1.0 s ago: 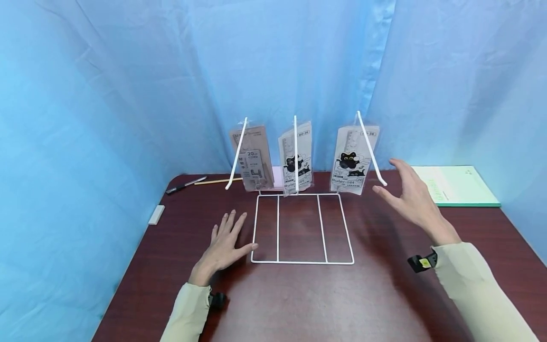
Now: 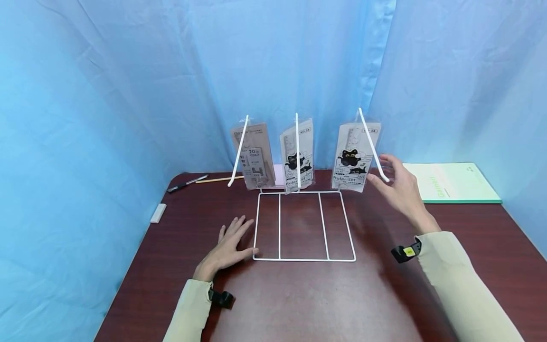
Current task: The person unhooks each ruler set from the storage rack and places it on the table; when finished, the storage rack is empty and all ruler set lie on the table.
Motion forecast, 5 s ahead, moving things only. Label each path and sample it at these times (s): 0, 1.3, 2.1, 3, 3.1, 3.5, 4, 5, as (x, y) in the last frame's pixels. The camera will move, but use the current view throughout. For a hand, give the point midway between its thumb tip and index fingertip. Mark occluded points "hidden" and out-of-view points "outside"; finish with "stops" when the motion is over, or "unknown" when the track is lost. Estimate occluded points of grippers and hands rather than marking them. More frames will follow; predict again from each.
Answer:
ruler set pack with black cat print: (356, 158) (356, 158) (354, 158) (355, 161) (355, 162) (355, 164) (355, 167) (359, 174)
right hand: (375, 166) (366, 175) (360, 181) (361, 186) (361, 187) (362, 189) (363, 192) (367, 199)

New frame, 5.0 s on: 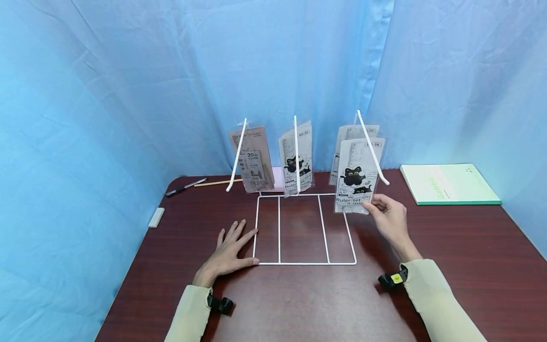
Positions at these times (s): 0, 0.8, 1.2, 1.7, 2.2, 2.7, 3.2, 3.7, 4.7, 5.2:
ruler set pack with black cat print: (358, 176) (361, 181) (362, 185) (363, 188) (364, 192) (365, 196) (368, 202) (369, 204) (374, 213) (376, 216)
right hand: (367, 201) (369, 206) (370, 209) (372, 213) (373, 215) (374, 221) (376, 225) (378, 228) (382, 237) (384, 240)

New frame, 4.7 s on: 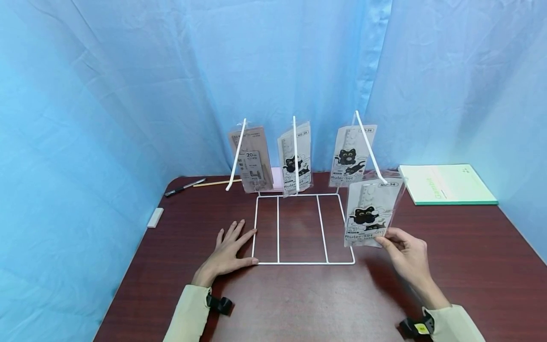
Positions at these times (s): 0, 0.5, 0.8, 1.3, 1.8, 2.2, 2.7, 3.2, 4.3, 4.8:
ruler set pack with black cat print: (372, 213) (374, 216) (377, 218) (385, 224) (409, 225) (420, 224) (417, 217) (405, 216) (390, 226) (385, 234)
right hand: (380, 236) (382, 240) (385, 242) (390, 247) (407, 251) (415, 252) (418, 250) (419, 245) (412, 246) (406, 252)

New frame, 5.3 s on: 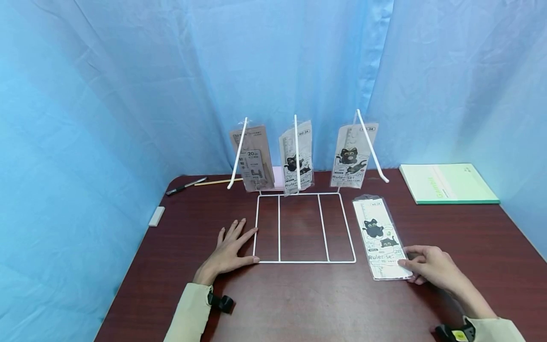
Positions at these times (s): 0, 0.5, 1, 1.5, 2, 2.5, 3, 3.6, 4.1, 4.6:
right hand: (403, 255) (403, 258) (403, 259) (404, 244) (390, 216) (380, 196) (371, 187) (363, 182) (357, 179) (357, 184)

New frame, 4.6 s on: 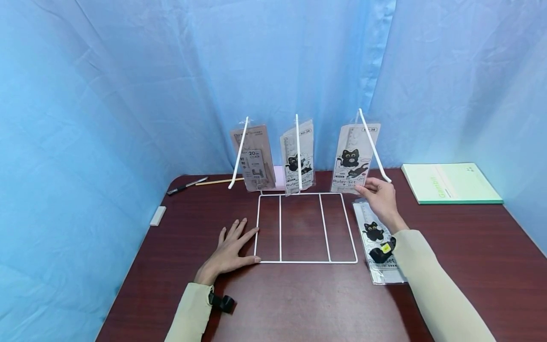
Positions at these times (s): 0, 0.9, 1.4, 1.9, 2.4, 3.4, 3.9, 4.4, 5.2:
ruler set pack with black cat print: (355, 159) (356, 164) (357, 167) (359, 173) (361, 179) (365, 187) (366, 192) (367, 198) (371, 205)
right hand: (358, 183) (362, 190) (362, 195) (364, 201) (366, 205) (371, 216) (372, 221) (374, 228) (378, 234)

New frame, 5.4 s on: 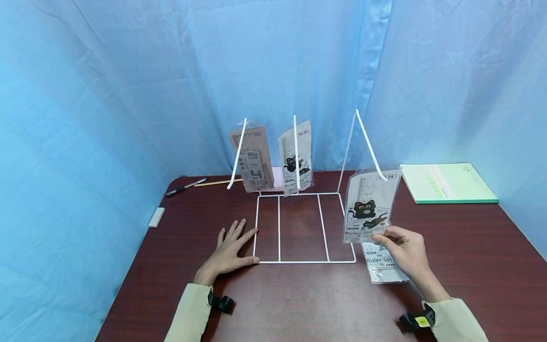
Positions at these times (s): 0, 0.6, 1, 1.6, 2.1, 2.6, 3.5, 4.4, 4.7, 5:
ruler set pack with black cat print: (370, 207) (373, 213) (376, 216) (382, 219) (400, 219) (428, 213) (428, 211) (429, 231) (426, 237) (423, 240)
right hand: (377, 236) (381, 241) (381, 245) (387, 248) (400, 250) (422, 247) (441, 242) (446, 254) stops

